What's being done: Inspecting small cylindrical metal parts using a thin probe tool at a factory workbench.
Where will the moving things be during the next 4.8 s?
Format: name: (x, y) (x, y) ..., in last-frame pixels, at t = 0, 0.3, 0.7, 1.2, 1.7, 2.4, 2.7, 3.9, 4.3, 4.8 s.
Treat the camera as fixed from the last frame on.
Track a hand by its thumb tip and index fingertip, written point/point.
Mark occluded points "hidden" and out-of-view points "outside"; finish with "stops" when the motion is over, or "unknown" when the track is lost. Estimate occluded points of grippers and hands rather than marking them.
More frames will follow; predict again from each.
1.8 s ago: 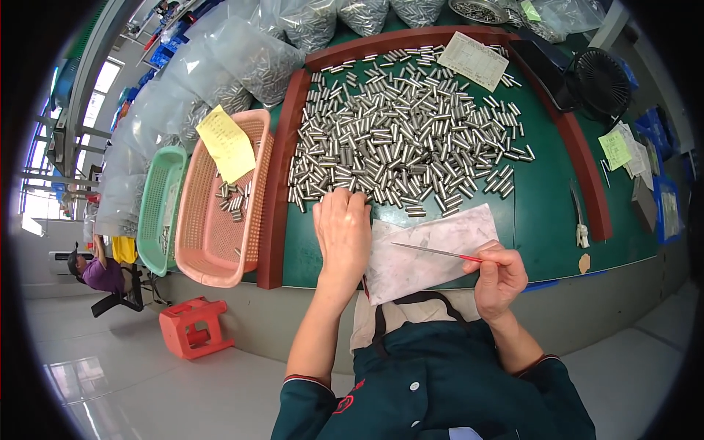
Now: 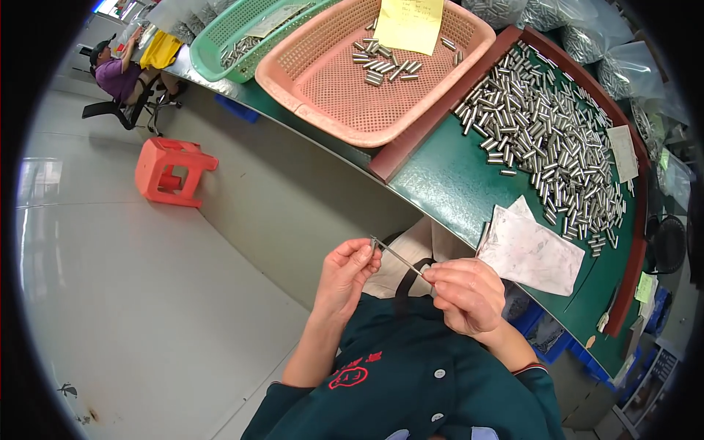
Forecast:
thin metal probe with red handle: (416, 271) (419, 269) (420, 278) (411, 280) (407, 289) (403, 287) (398, 282) (398, 278) (395, 291) (400, 282)
small steel cylinder: (373, 245) (372, 243) (374, 246) (365, 246) (354, 244) (361, 243) (362, 246) (359, 251) (355, 256) (353, 255)
left hand: (361, 248)/(368, 243) (360, 247)/(368, 243) (364, 251)/(370, 246) (358, 252)/(363, 244) (350, 248)/(356, 243) (362, 253)/(356, 245) (364, 256)/(357, 248) (358, 260)/(352, 252) (352, 266)/(345, 257) (351, 265)/(344, 257)
right hand: (428, 299)/(440, 285) (438, 303)/(451, 288) (431, 305)/(441, 292) (419, 306)/(432, 288) (410, 313)/(416, 296) (402, 305)/(406, 297) (398, 298)/(401, 288) (411, 293)/(411, 293) (403, 305)/(403, 304) (406, 292)/(411, 288)

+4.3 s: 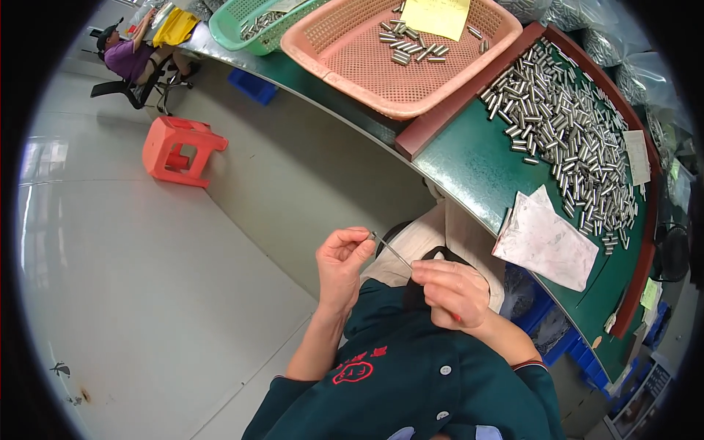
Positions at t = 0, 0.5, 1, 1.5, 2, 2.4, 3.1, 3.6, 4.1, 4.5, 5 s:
thin metal probe with red handle: (416, 272) (422, 262) (434, 251) (443, 234) (436, 244) (432, 248) (415, 266) (424, 266) (433, 263) (425, 255) (427, 255)
small steel cylinder: (372, 235) (370, 234) (369, 237) (364, 239) (367, 231) (370, 232) (371, 234) (372, 233) (360, 225) (360, 226) (358, 231)
left hand: (368, 245)/(362, 236) (367, 245)/(360, 236) (365, 242)/(360, 236) (362, 244)/(359, 237) (361, 238)/(358, 232) (364, 240)/(360, 234) (369, 244)/(362, 236) (369, 241)/(363, 235) (346, 227)/(353, 224) stops
right hand: (422, 288)/(425, 286) (427, 273)/(434, 268) (449, 258)/(451, 252) (463, 246)/(462, 239) (458, 251)/(457, 245) (448, 253)/(449, 248) (411, 280)/(421, 272) (420, 282)/(436, 274) (437, 283)/(451, 271) (422, 269)/(434, 260) (435, 268)/(447, 260)

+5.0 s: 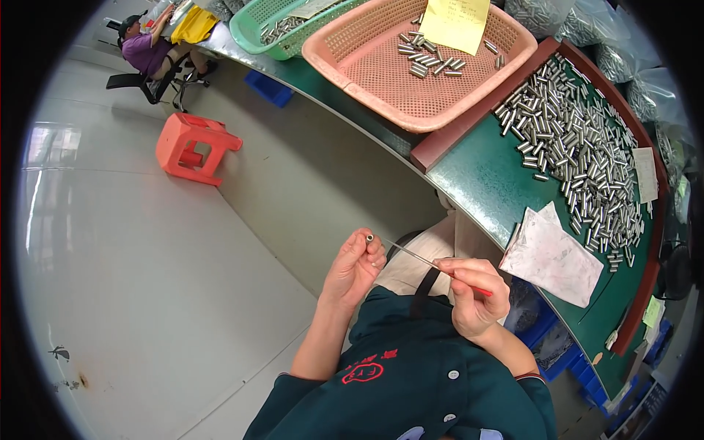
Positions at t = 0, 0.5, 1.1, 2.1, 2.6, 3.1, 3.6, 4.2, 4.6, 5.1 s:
thin metal probe with red handle: (437, 266) (441, 264) (431, 270) (415, 295) (441, 279) (435, 281) (431, 283) (435, 284) (439, 281) (530, 274)
small steel cylinder: (370, 239) (377, 234) (381, 237) (356, 217) (356, 253) (368, 251) (374, 252) (379, 254) (381, 257) (398, 232)
left hand: (354, 235)/(365, 237) (365, 237)/(370, 233) (374, 241)/(371, 236) (354, 226)/(351, 223) (344, 252)/(349, 247) (355, 252)/(360, 248) (364, 253)/(366, 247) (369, 254)/(370, 249) (372, 258)/(374, 252) (393, 235)/(395, 225)
right hand: (443, 278)/(455, 271) (449, 276)/(460, 269) (429, 284)/(440, 275) (407, 313)/(419, 299) (446, 300)/(461, 287) (439, 299)/(454, 287) (434, 295)/(447, 286) (434, 295)/(448, 288) (441, 288)/(451, 283) (553, 298)/(562, 292)

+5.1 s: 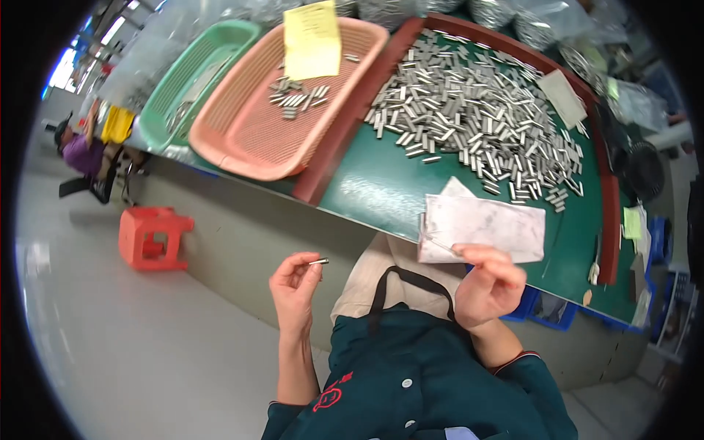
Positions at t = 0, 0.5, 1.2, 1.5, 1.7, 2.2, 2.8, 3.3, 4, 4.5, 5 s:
thin metal probe with red handle: (453, 256) (526, 220) (521, 220) (525, 218) (525, 217) (524, 214) (522, 215) (523, 216) (522, 222) stops
small steel cylinder: (319, 262) (333, 255) (356, 243) (341, 249) (349, 249) (346, 247) (339, 242) (340, 240) hidden hidden hidden
left hand: (316, 266)/(315, 256) (451, 228)/(453, 222) (340, 232)/(358, 231) (334, 245)/(349, 232) (349, 256)/(354, 229) (343, 250)/(349, 227) (336, 243)/(339, 230) (344, 246)/(338, 231) (264, 144)/(265, 119) (450, 170)/(450, 165) (458, 163)/(463, 156)
right hand: (479, 272)/(486, 262) (547, 235)/(547, 228) (547, 236)/(546, 225) (551, 236)/(548, 224) (552, 235)/(548, 224) (551, 234)/(549, 223) (552, 234)/(549, 223) (552, 235)/(548, 224) (543, 235)/(542, 227) (541, 240)/(541, 232) (533, 237)/(534, 231)

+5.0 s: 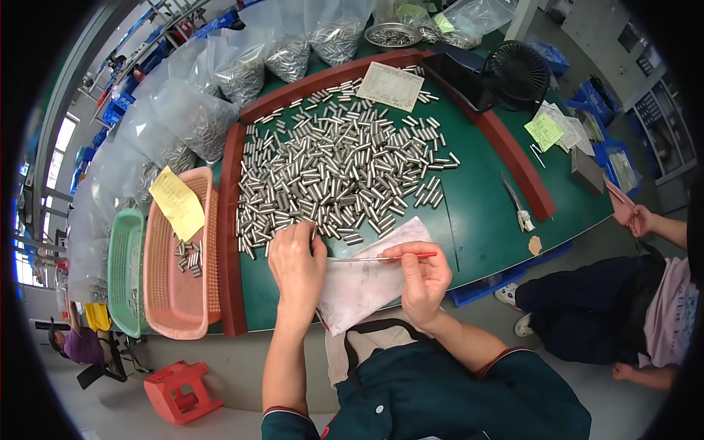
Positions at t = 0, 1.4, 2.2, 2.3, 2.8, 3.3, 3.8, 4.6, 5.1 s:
thin metal probe with red handle: (383, 258) (295, 372) (281, 380) (283, 382) (281, 386) (282, 381) (287, 379) (286, 379) (286, 369)
left hand: (309, 241)/(308, 233) (275, 369)/(273, 360) (278, 373)/(274, 370) (279, 374)/(275, 370) (269, 374)/(266, 372) (268, 379)/(269, 371) (272, 377)/(274, 370) stops
right hand: (403, 257)/(401, 250) (309, 375)/(307, 372) (293, 384)/(285, 384) (295, 387)/(286, 387) (302, 394)/(290, 395) (298, 383)/(288, 384) (297, 382)/(289, 382) (299, 378)/(295, 378) (303, 373)/(295, 377)

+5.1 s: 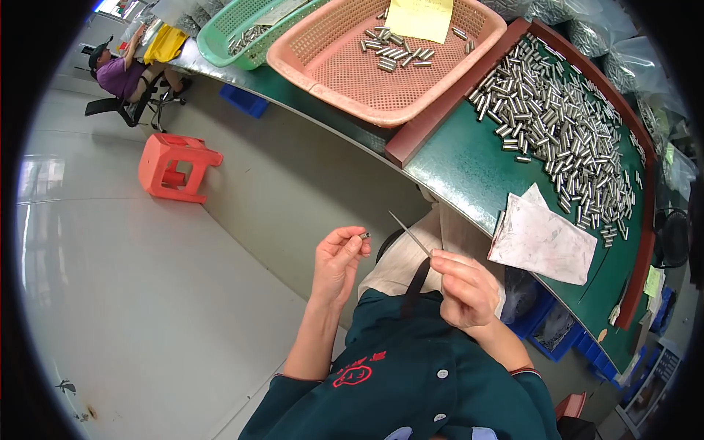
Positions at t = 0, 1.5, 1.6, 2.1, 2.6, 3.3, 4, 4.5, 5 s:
thin metal probe with red handle: (427, 253) (416, 271) (414, 278) (410, 264) (409, 263) (414, 272) (406, 283) (407, 292) (420, 272)
right hand: (436, 272)/(443, 272) (409, 287)/(421, 277) (408, 291)/(419, 281) (424, 284)/(424, 283) (421, 274)/(421, 273) (411, 284)/(423, 277) (404, 306)/(415, 299) (406, 322)/(418, 309) (421, 291)/(438, 279)

